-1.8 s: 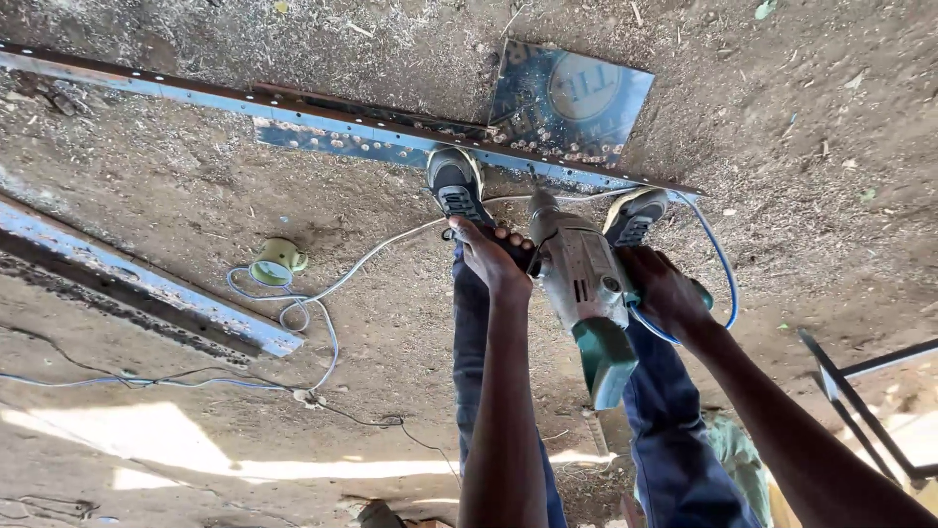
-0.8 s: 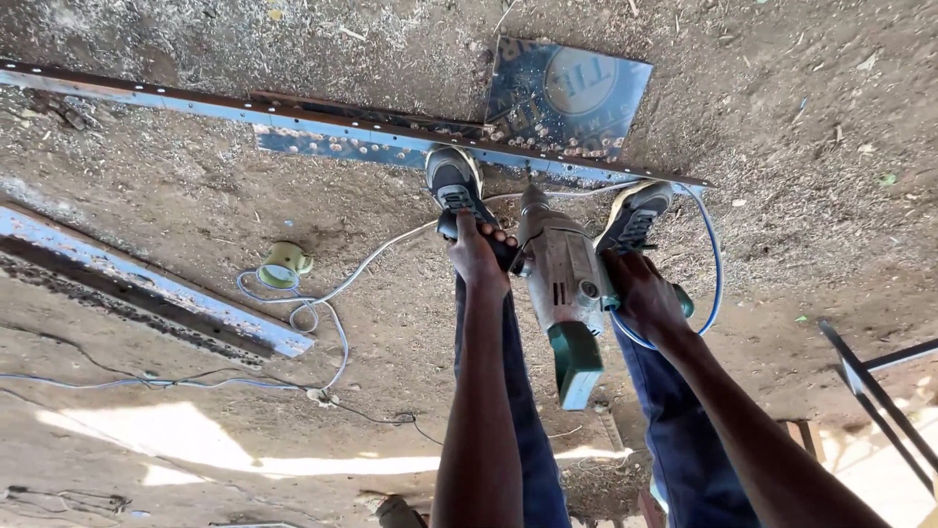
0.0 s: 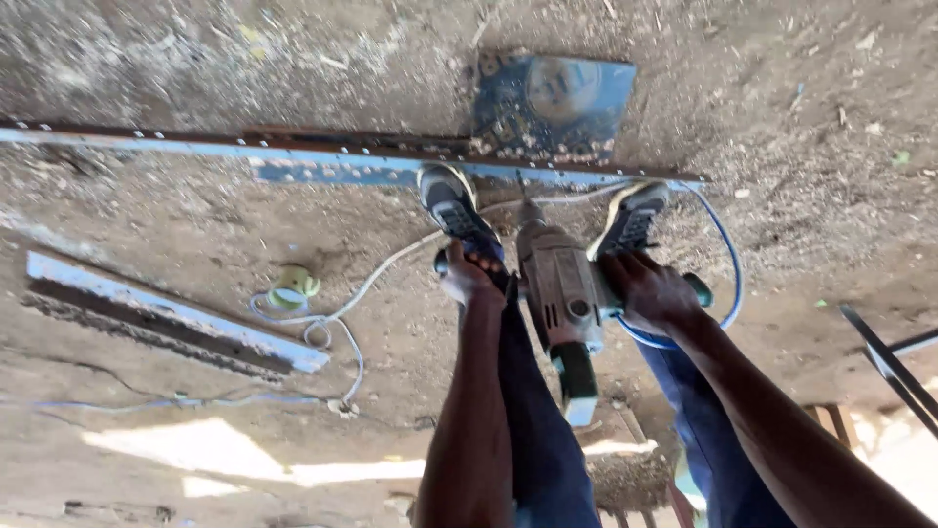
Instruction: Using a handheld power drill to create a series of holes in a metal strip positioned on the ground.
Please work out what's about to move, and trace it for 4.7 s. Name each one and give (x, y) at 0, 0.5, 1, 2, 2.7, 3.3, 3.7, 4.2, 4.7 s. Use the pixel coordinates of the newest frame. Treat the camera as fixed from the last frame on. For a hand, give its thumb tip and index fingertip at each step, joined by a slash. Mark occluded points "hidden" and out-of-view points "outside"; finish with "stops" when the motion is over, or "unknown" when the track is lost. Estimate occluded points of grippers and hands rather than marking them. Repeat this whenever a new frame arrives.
grey and green corded power drill: (560, 289) (551, 280) (560, 265) (553, 275) (549, 274) (545, 280) (548, 277) (556, 282) (566, 277)
right hand: (621, 291)/(593, 260) (622, 276)/(599, 252) (626, 273)/(603, 240) (622, 281)/(595, 247) (621, 274)/(590, 242) (622, 281)/(592, 244) (615, 287)/(592, 257) (619, 292)/(586, 260) (636, 284)/(600, 245)

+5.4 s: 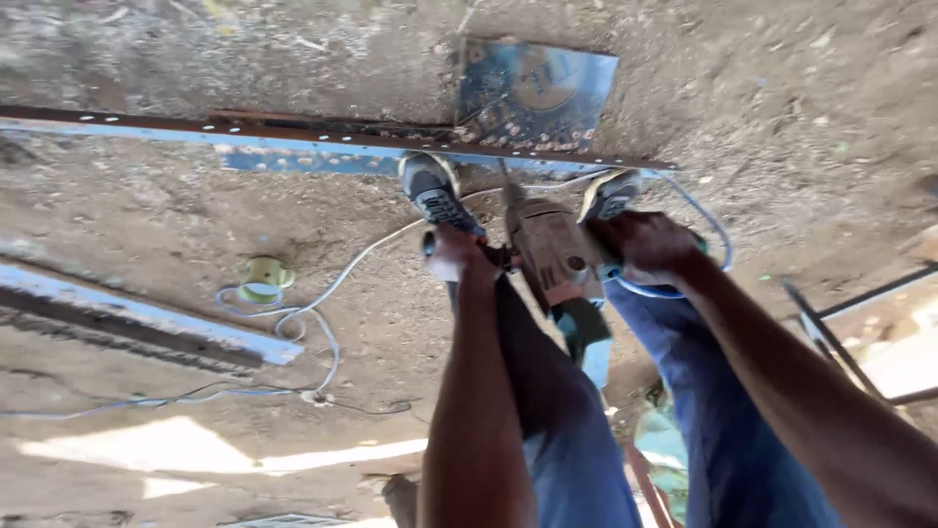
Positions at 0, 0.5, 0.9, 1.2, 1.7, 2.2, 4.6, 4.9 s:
left hand: (456, 225)/(459, 233) (443, 219)/(454, 228) (440, 220)/(446, 231) (450, 220)/(451, 230) (447, 217)/(456, 225) (436, 229)/(450, 237) (436, 219)/(451, 229) (439, 219)/(452, 226)

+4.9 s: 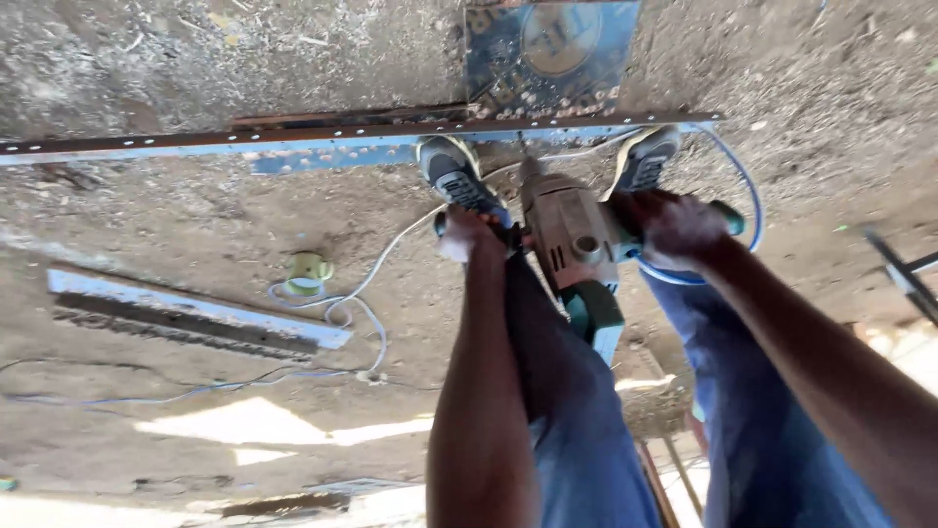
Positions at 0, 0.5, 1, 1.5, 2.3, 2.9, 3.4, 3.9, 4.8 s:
grey and green corded power drill: (570, 236) (561, 226) (555, 244) (563, 234) (551, 235) (557, 238) (557, 241) (559, 243) (551, 242)

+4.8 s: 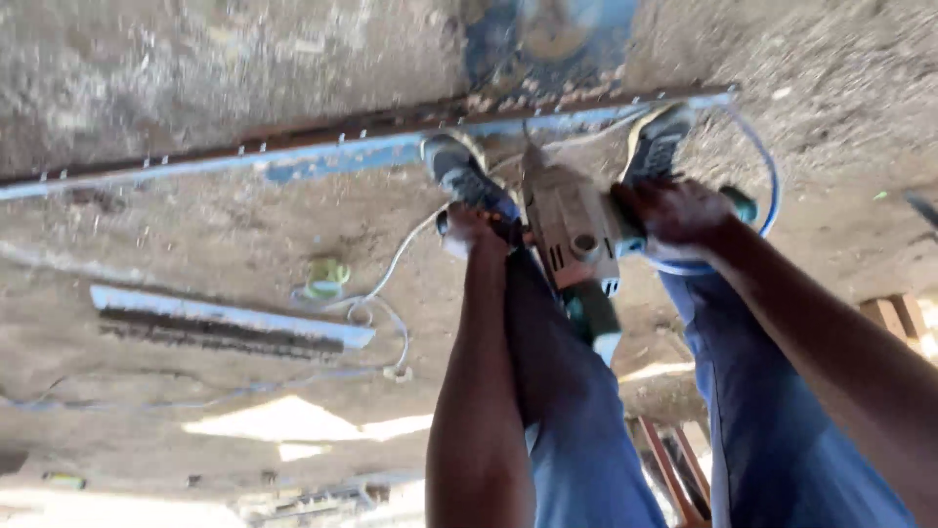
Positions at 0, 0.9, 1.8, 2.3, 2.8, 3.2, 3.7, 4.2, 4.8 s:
left hand: (461, 200)/(476, 212) (569, 291)/(560, 288) (619, 297)/(610, 332) (594, 307)/(576, 321) (623, 328)/(602, 322) (610, 317)/(590, 312) (612, 326)/(592, 326) (596, 327)/(576, 329) (587, 336)/(579, 330)
right hand: (648, 214)/(624, 180) (632, 223)/(618, 202) (644, 228)/(633, 203) (633, 234)/(623, 205) (648, 222)/(634, 207) (638, 219)/(629, 205) (637, 219)/(635, 211) (628, 223)/(623, 209) (630, 235)/(616, 211)

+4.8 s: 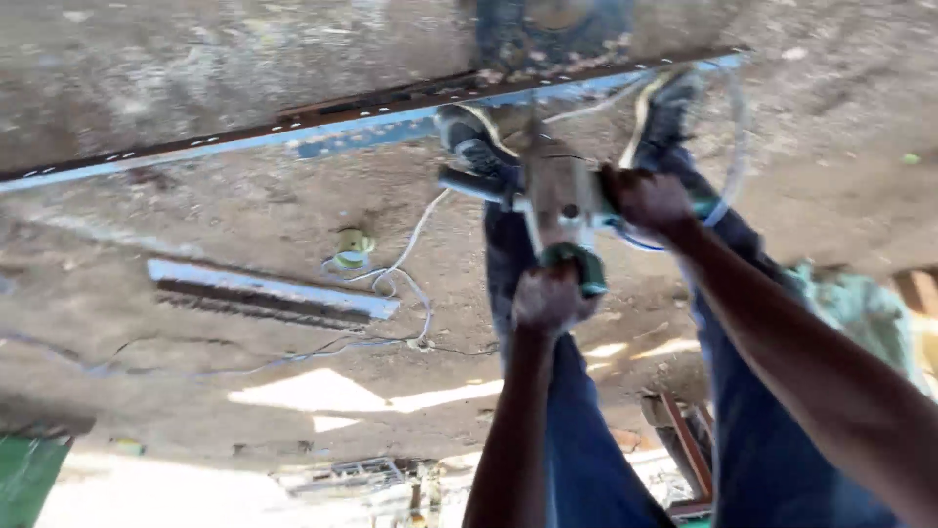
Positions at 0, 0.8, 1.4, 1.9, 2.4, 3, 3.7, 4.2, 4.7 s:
left hand: (589, 297)/(581, 290) (589, 296)/(579, 285) (577, 291)/(569, 281) (582, 292)/(574, 283) (577, 288)/(568, 280) (574, 289)/(565, 282) (575, 284)/(566, 275) (582, 283)/(569, 272) (588, 293)/(577, 282)

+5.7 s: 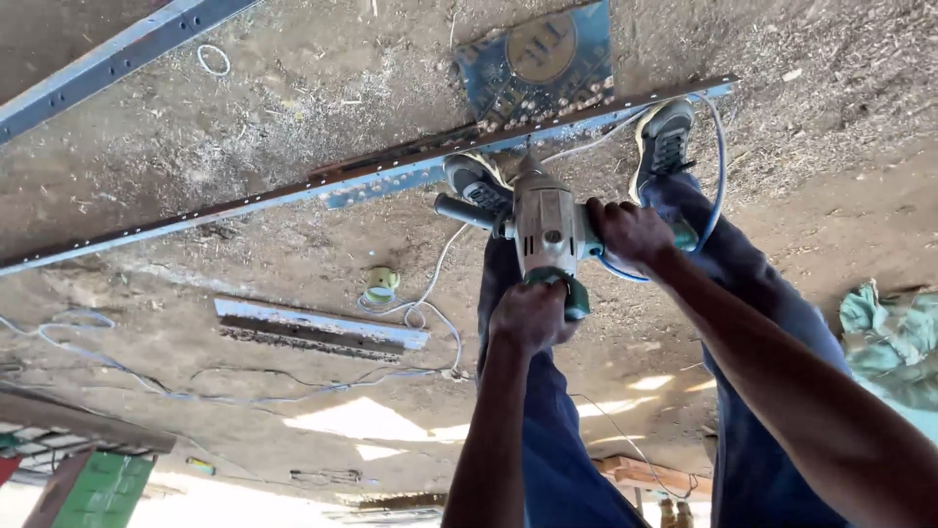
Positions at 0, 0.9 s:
grey and green corded power drill: (545, 226) (573, 271)
left hand: (573, 319)/(563, 301) (632, 346)/(609, 345)
right hand: (609, 227)/(600, 209) (635, 271)/(614, 234)

